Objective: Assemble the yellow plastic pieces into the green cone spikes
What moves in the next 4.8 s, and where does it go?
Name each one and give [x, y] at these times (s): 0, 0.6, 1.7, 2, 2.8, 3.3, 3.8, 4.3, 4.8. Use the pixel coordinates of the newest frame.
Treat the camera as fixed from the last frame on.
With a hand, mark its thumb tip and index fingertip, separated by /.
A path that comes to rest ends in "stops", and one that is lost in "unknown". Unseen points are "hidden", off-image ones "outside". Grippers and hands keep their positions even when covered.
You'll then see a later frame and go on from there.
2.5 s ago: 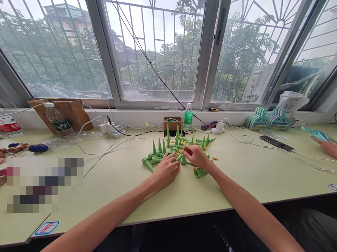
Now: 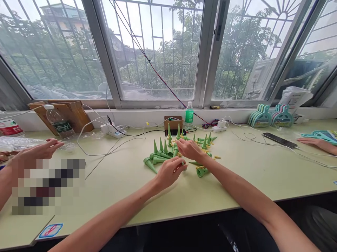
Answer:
green plastic cone spike: [183, 162] [181, 165] [182, 163] [183, 164] [184, 165] [183, 164] [175, 157] stops
small yellow plastic piece: hidden hidden hidden hidden hidden [179, 144] [177, 149] stops
left hand: [186, 165]/[185, 167] [184, 164]/[178, 170] [185, 167]/[178, 170] [185, 167]/[179, 171] [186, 168]/[180, 172] [186, 167]/[180, 172] [176, 151]/[172, 161] [175, 150]/[170, 162] [174, 150]/[170, 159]
right hand: [179, 146]/[178, 146] [186, 150]/[181, 151] [185, 152]/[180, 151] [185, 152]/[180, 150] [186, 152]/[181, 151] [184, 148]/[181, 149] [178, 148]/[178, 151] stops

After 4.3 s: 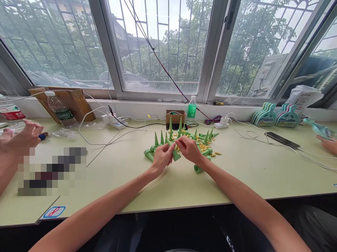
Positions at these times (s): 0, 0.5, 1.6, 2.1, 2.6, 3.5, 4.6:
left hand: [176, 143]/[170, 155] [174, 143]/[170, 152] [171, 144]/[171, 144] [170, 142]/[170, 144] [169, 142]/[168, 144] [170, 142]/[169, 146] [172, 143]/[171, 146]

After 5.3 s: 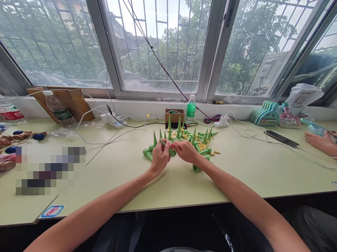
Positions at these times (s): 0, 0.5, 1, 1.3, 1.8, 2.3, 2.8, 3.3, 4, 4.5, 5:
green plastic cone spike: [169, 150] [169, 148] [169, 144] [169, 144] [171, 147] [175, 151] [172, 155] [172, 149] [173, 150] [176, 150] [177, 148]
left hand: [170, 142]/[169, 146] [169, 141]/[169, 145] [162, 138]/[168, 142] [164, 138]/[167, 142] [169, 142]/[172, 144] [174, 145]/[173, 143] [173, 145]/[171, 143] [167, 140]/[168, 139] [171, 144]/[172, 141] [175, 147]/[174, 144] [176, 148]/[176, 147]
right hand: [172, 144]/[176, 151] [173, 142]/[176, 150] [175, 141]/[179, 149] [176, 141]/[180, 148] [174, 142]/[176, 150] [174, 143]/[178, 148] [173, 144]/[174, 150] [177, 140]/[178, 149] [178, 141]/[179, 149] [179, 139]/[181, 148] [180, 138]/[184, 148]

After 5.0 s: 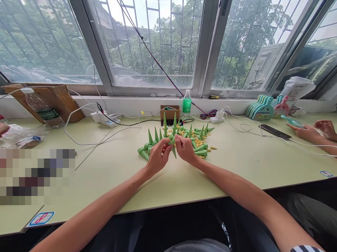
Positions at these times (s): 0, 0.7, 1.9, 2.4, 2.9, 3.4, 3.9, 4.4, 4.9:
left hand: [172, 146]/[171, 145] [165, 139]/[170, 159] [170, 142]/[167, 150] [173, 145]/[168, 149] [174, 147]/[167, 150] [173, 145]/[171, 145] [169, 142]/[169, 140] stops

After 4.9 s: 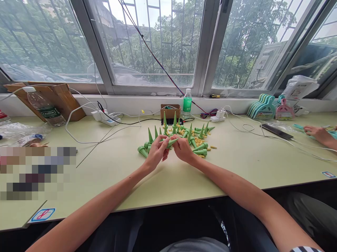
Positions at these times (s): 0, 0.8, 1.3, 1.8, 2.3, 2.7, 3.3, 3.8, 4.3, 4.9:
left hand: [170, 139]/[169, 141] [172, 142]/[169, 139] [171, 144]/[171, 139] [170, 142]/[171, 137] [170, 142]/[170, 136] [171, 142]/[167, 134] [164, 137]/[169, 155] [166, 139]/[171, 147] [172, 143]/[175, 136] [171, 144]/[175, 134]

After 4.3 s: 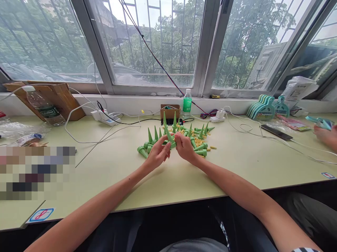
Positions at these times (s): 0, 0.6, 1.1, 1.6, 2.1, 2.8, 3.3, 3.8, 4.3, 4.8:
green plastic cone spike: [169, 137] [171, 139] [168, 140] [167, 142] [169, 145] [171, 146] [170, 144] stops
left hand: [171, 143]/[175, 136] [171, 145]/[175, 134] [165, 140]/[170, 135] [166, 137]/[167, 143] [168, 140]/[168, 139] [171, 145]/[166, 144] stops

